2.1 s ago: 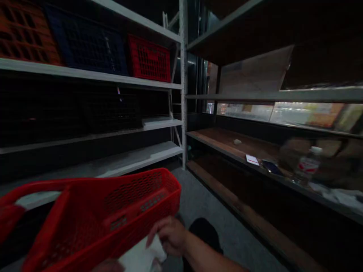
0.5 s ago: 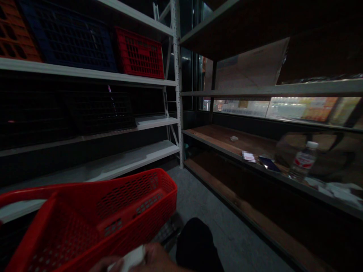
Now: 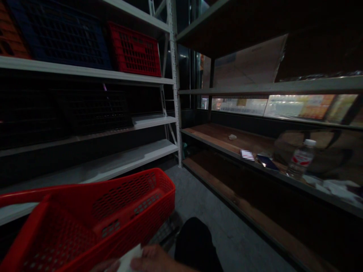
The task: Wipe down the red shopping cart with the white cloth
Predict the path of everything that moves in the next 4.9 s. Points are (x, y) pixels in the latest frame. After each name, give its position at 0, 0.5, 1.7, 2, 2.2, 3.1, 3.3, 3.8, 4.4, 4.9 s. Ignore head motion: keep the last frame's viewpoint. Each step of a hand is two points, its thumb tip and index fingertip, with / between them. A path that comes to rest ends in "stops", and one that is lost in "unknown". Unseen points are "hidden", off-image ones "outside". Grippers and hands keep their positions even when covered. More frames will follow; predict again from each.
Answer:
red shopping cart: (94, 221) (94, 221) (65, 254) (71, 250) (73, 249) (65, 256) (75, 241) (73, 247) (66, 251) (58, 255)
white cloth: (129, 259) (153, 212) (93, 237) (32, 270) (87, 243) (154, 213) (117, 231) (143, 245) (145, 228) (124, 252)
right hand: (132, 270)/(125, 264) (157, 209)/(152, 203) (99, 247)/(80, 239) outside/(30, 266) (104, 247)/(84, 240) (163, 218)/(152, 209) (111, 249)/(99, 239) (157, 253)/(141, 248) (157, 231)/(145, 222) (140, 258)/(122, 257)

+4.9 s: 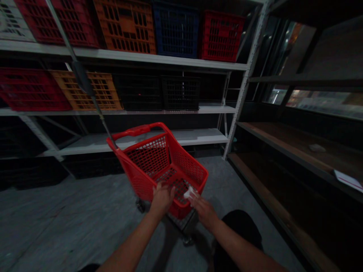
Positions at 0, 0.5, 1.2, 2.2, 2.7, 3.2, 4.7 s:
red shopping cart: (164, 172) (165, 171) (163, 174) (156, 180) (153, 181) (152, 184) (149, 180)
white cloth: (189, 193) (183, 199) (186, 197) (187, 178) (180, 191) (178, 162) (157, 204)
left hand: (176, 188)/(174, 192) (175, 189)/(174, 195) (168, 196)/(168, 202) (183, 206)/(178, 209) (168, 212)/(164, 218) (156, 228)/(149, 230) (162, 221)/(157, 224)
right hand: (198, 204)/(189, 195) (190, 215)/(181, 205) (195, 212)/(186, 204) (188, 180)/(185, 183) (182, 197)/(178, 198) (179, 165)/(176, 165) (161, 208)/(158, 212)

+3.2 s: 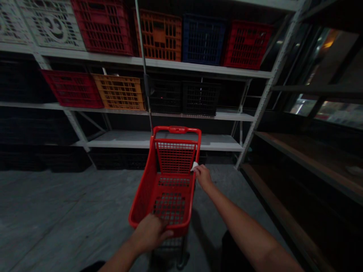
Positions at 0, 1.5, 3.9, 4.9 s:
white cloth: (195, 166) (173, 206) (200, 171) (203, 172)
left hand: (172, 231)/(164, 231) (177, 224)/(171, 226) unknown
right hand: (196, 170)/(192, 169) (177, 210)/(173, 214) (207, 174)/(204, 174) (208, 181)/(198, 175)

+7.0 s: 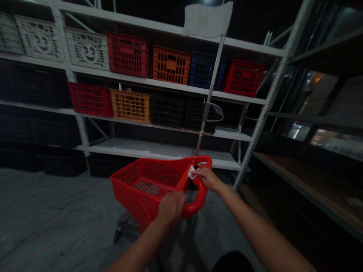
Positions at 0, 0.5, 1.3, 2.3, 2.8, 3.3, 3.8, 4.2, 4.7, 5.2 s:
red shopping cart: (156, 190) (158, 193) (163, 190) (163, 189) (161, 188) (161, 190) (167, 192) (166, 193) (166, 192) (169, 210)
white cloth: (192, 173) (186, 198) (188, 176) (197, 161) (187, 189) (202, 191) (194, 186) (201, 205) (181, 202) (173, 195)
left hand: (186, 197)/(184, 202) (171, 185)/(175, 181) (152, 182)/(158, 190) (162, 204)/(156, 194) (156, 201)/(152, 193) (137, 193)/(136, 191) (137, 189)/(136, 190) (136, 188)/(136, 187) (126, 180)/(127, 179) (163, 215)/(161, 215)
right hand: (198, 176)/(190, 174) (189, 212)/(175, 202) (196, 178)/(191, 170) (201, 164)/(200, 164) (186, 179)/(187, 178) (195, 186)/(193, 190) (199, 186)/(200, 191) (193, 193)/(189, 197) (184, 197)/(180, 199) (189, 190)/(184, 183)

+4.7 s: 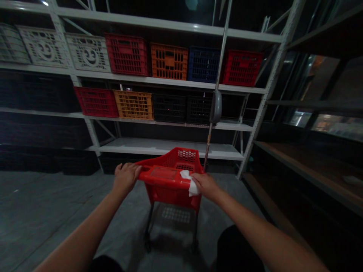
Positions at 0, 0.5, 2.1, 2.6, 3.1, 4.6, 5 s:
red shopping cart: (176, 178) (181, 190) (182, 185) (181, 181) (182, 185) (184, 187) (185, 188)
white cloth: (190, 183) (183, 177) (155, 174) hidden hidden (201, 189) (225, 188)
left hand: (141, 168)/(141, 168) (176, 191)/(175, 192) (150, 186)/(146, 194) (146, 185)/(142, 194) (146, 183)/(141, 192) (143, 175)/(137, 182) (144, 175)/(139, 181)
right hand: (192, 179)/(188, 181) (196, 172)/(191, 167) (157, 176)/(155, 176) unknown

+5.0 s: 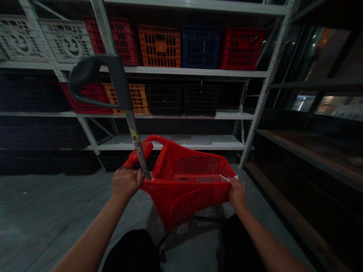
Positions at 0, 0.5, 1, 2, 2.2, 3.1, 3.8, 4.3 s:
white cloth: (228, 178) (167, 178) (169, 200) (175, 236) (177, 244) (169, 242) (182, 245) (168, 230)
left hand: (142, 171)/(137, 178) (145, 172)/(139, 179) (140, 169)/(139, 168) unknown
right hand: (233, 187)/(227, 178) (171, 189)/(164, 178) (178, 198)/(175, 187) (187, 151)/(190, 155) (182, 151)/(185, 153) (175, 208)/(171, 190) (192, 229)/(188, 230) (172, 249)/(166, 223)

